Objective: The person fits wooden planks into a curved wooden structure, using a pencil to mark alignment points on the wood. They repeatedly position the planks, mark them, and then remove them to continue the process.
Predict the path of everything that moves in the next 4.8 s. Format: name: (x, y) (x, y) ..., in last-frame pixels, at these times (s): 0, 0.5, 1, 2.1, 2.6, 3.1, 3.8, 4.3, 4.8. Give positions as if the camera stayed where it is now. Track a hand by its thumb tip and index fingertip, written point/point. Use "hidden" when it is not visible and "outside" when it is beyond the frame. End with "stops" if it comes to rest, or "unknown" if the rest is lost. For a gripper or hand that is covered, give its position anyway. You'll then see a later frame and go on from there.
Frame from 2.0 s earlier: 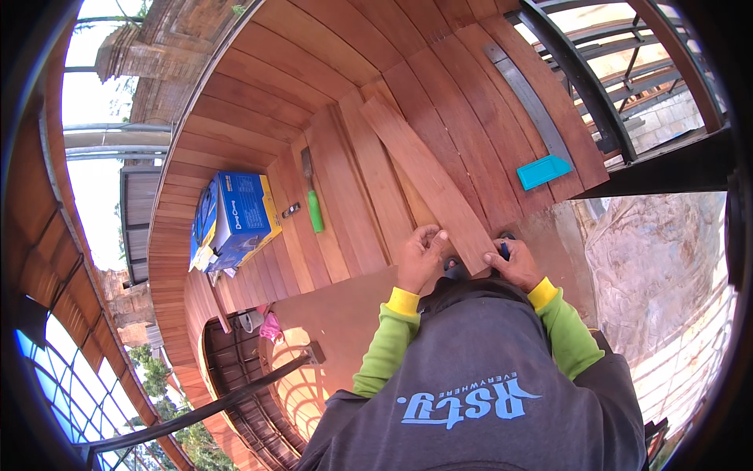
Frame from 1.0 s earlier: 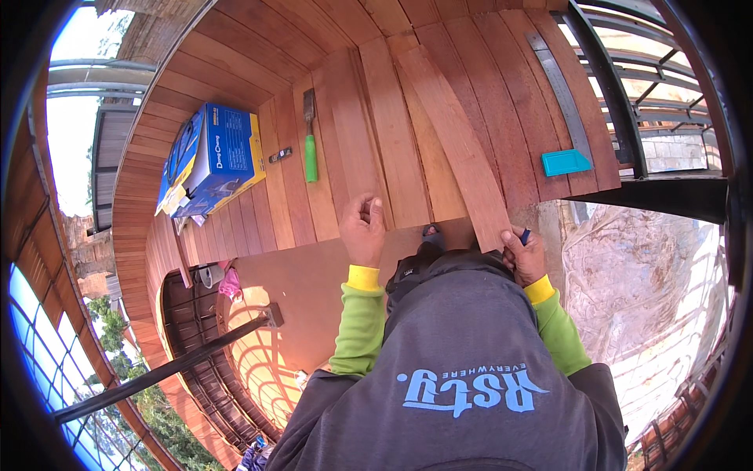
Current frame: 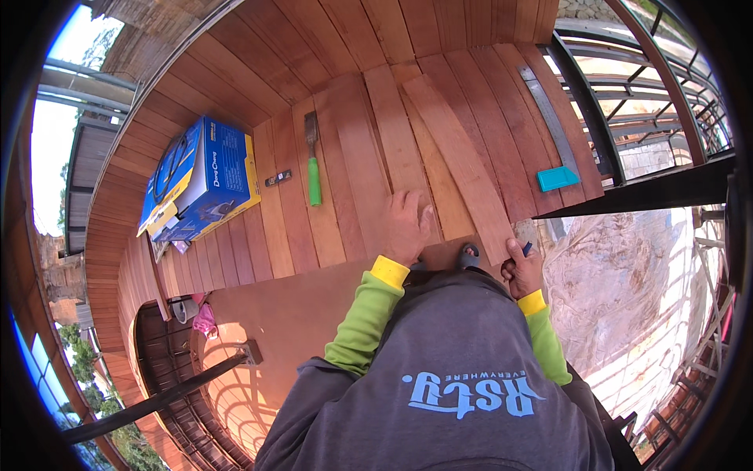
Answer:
reddish wooden plank: (464, 162) (464, 164) (484, 172) (490, 175) (487, 176) (483, 174) stops
light brown wooden plank: (400, 148) (402, 148) (397, 151) (429, 153) (432, 148) stops
blue marking pencil: (526, 248) (525, 246) (545, 261) (543, 266) (537, 265) (531, 265) stops
left hand: (428, 210)/(419, 195) (428, 196)/(410, 177) (413, 146)/(383, 127) (435, 134)/(405, 121) (442, 232)/(428, 185) (443, 243)/(433, 195) unknown
right hand: (512, 240)/(508, 243) (509, 241)/(504, 245) (528, 252)/(518, 252) (528, 256)/(518, 256) (521, 259)/(514, 260) (517, 259)/(511, 257) (513, 256)/(508, 256) stops

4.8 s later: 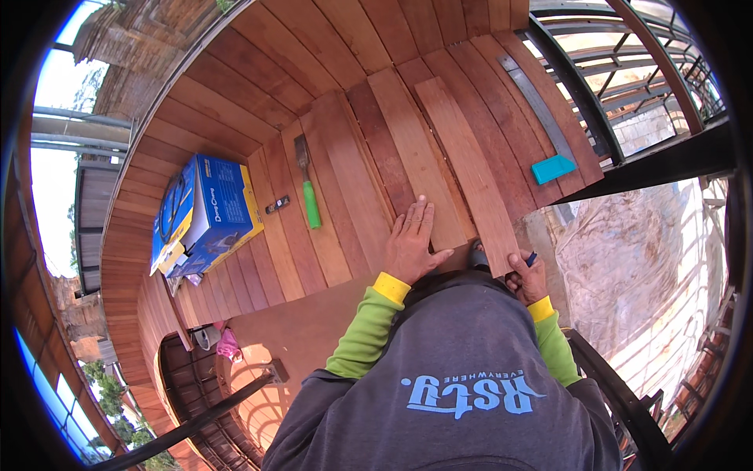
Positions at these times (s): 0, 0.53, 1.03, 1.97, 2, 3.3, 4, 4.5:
reddish wooden plank: (473, 170) (471, 169) (470, 165) (414, 161) stops
blue marking pencil: (531, 259) (528, 257) (529, 259) (478, 236) (478, 237) (462, 252) (455, 254) (457, 256)
left hand: (448, 251)/(430, 204) (448, 251)/(429, 204) (448, 251)/(430, 203) (401, 157)/(405, 158) (401, 157)/(405, 158) (400, 164)/(391, 167) stops
right hand: (514, 254)/(508, 257) (512, 253)/(506, 256) (509, 255)/(500, 253) (455, 233)/(457, 244) (454, 232)/(456, 242) (444, 242)/(441, 256) stops

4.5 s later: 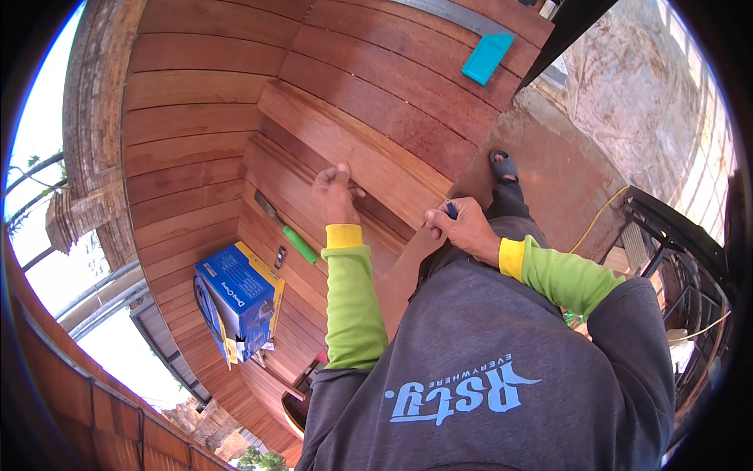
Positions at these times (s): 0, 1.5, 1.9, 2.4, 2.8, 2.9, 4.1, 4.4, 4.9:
blue marking pencil: (451, 211) (451, 202) (452, 204) (453, 206) (452, 206) (452, 206) (466, 221) (454, 228) (436, 234)
left hand: (342, 163)/(341, 170) (326, 114)/(303, 141) (312, 100)/(290, 124) (311, 100)/(294, 123) (310, 99)/(293, 125) (311, 96)/(290, 126) (304, 97)/(282, 130) stops
right hand: (429, 213)/(431, 225) (429, 200)/(452, 214) (430, 203)/(453, 216) (431, 204)/(452, 217) (430, 204)/(451, 217) (430, 203)/(452, 217) (446, 221)/(456, 208) (441, 230)/(449, 204) (436, 229)/(443, 203)

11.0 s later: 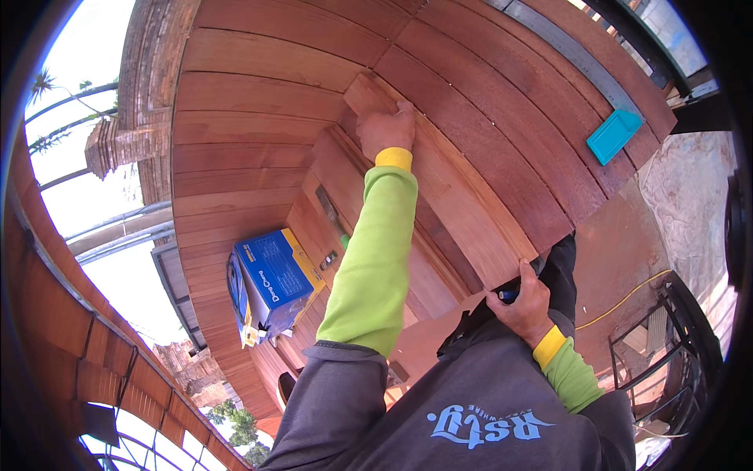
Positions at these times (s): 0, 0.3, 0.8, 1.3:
blue marking pencil: (506, 296) (513, 291) (522, 290) (520, 292)

